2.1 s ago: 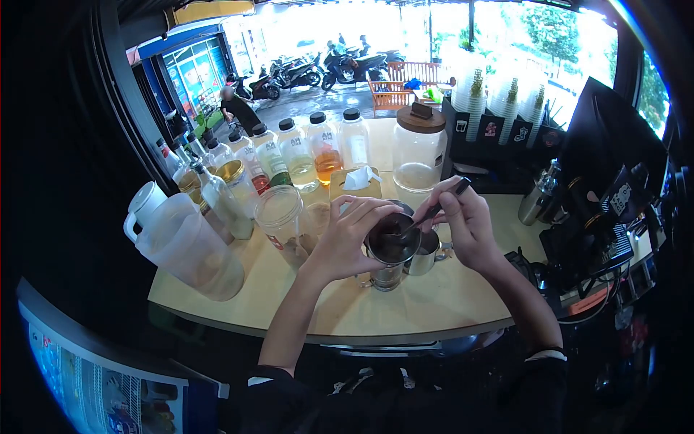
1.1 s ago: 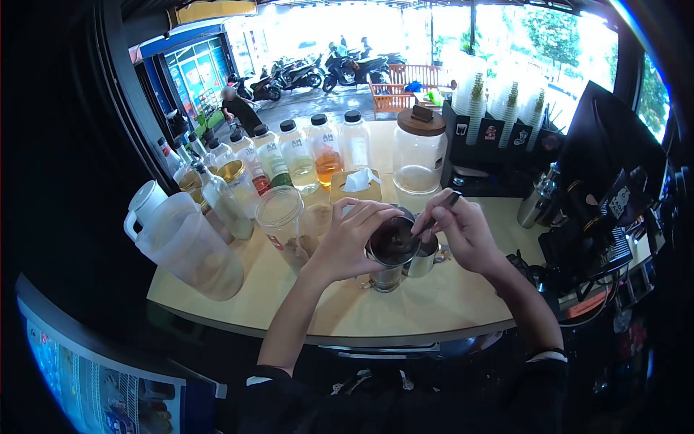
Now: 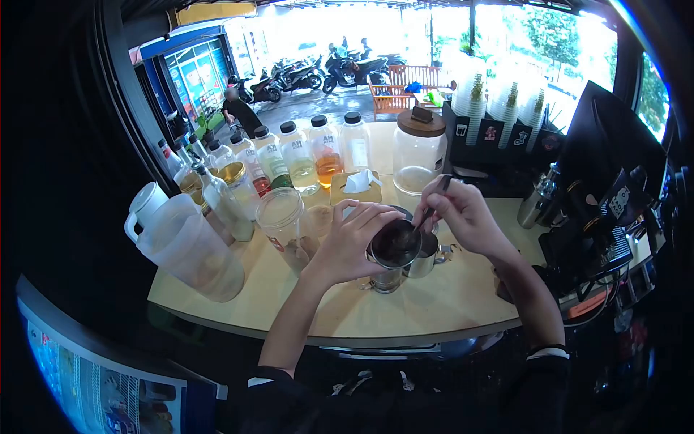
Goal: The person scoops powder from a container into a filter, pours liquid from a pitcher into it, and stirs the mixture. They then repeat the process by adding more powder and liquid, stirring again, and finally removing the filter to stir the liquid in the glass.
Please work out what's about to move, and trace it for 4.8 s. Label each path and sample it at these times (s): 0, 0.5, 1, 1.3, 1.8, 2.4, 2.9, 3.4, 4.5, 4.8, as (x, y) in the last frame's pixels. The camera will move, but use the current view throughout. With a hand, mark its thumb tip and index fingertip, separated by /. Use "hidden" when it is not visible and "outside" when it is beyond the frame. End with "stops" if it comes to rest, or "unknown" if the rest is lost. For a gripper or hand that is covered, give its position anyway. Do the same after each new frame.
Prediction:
metal spoon: (427, 214) (421, 221) (413, 221) (415, 216) (421, 219) (422, 222) (417, 225) (420, 225) (424, 214) (421, 213)
left hand: (390, 265)/(401, 214) (385, 265)/(396, 213) (389, 264)/(400, 213) (387, 264)/(397, 213) (387, 262)/(393, 211) (388, 261)/(393, 211) (389, 263)/(393, 212) (387, 263)/(391, 212) (385, 260)/(382, 206) (388, 260)/(380, 207)
right hand: (431, 194)/(422, 205) (428, 195)/(419, 205) (420, 199)/(415, 207) (413, 203)/(409, 208) (427, 198)/(420, 207) (433, 198)/(422, 205) (427, 201)/(419, 212) (429, 200)/(420, 210) (450, 196)/(445, 190) (435, 202)/(436, 195)

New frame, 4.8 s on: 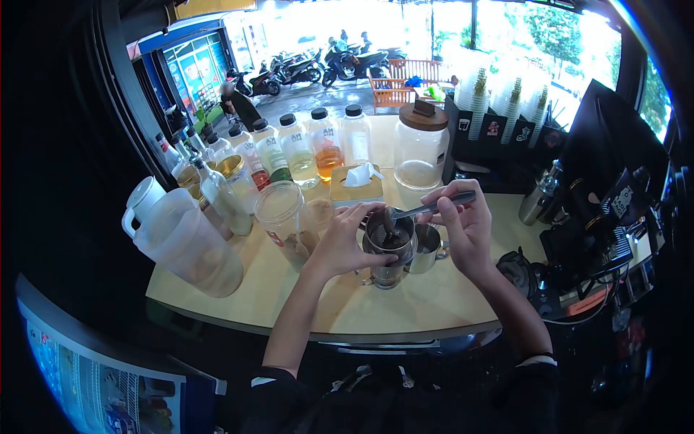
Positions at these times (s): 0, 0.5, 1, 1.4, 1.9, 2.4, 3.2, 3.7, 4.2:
metal spoon: (425, 208) (403, 222) (360, 211) (352, 211) (352, 208) (355, 208) (356, 209) (357, 211) (356, 215)
small steel pitcher: (425, 248) (425, 248) (425, 248) (423, 251) (450, 238) (433, 201) (407, 199) (410, 200) (415, 194)
left hand: (390, 256)/(383, 201) (397, 242)/(390, 201) (377, 213)/(380, 206) (361, 208)/(360, 197) (361, 205)/(359, 196) (367, 208)/(363, 197) (365, 207)/(363, 196) (366, 208)/(364, 197) (365, 212)/(361, 202)
right hand: (440, 198)/(441, 190) (407, 221)/(414, 208) (441, 213)/(440, 201) (441, 244)/(440, 251) (472, 224)/(470, 234) (443, 179)/(459, 186) (414, 182)/(431, 179) (414, 186)/(430, 180) (416, 175)/(434, 174)

